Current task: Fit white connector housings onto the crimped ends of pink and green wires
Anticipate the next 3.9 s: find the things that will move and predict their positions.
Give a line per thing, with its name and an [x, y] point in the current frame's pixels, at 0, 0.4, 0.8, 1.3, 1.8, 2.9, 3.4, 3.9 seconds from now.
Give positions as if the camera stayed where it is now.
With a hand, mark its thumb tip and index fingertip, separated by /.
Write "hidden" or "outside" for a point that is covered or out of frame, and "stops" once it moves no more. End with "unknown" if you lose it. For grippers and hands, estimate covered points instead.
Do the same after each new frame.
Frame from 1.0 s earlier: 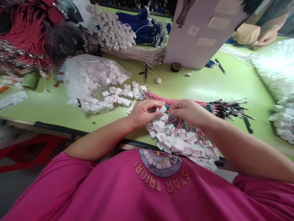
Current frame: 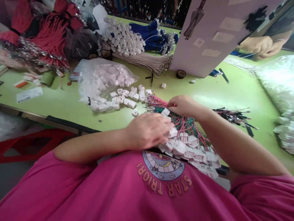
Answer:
white connector housing: [135, 112] [137, 112] [159, 102] [159, 105] [160, 108] [160, 110] [159, 110] [159, 107]
pink crimped wire: hidden hidden hidden hidden hidden hidden [165, 99] [171, 108]
thin crimped wire: hidden hidden [169, 105] [168, 107] [168, 108] [165, 110] hidden hidden
left hand: [166, 141]/[173, 129] [141, 116]/[139, 110] [165, 109]/[163, 101] [162, 107]/[163, 102] [163, 103]/[163, 106] [162, 116]/[166, 108] [162, 116]/[162, 110] [164, 111]/[165, 106]
right hand: [172, 108]/[169, 110] [171, 109]/[170, 109] [172, 106]/[171, 109] [171, 107]/[172, 112] [174, 109]/[171, 113] [166, 110]/[167, 113] [168, 98]/[166, 100] [173, 109]/[171, 112]

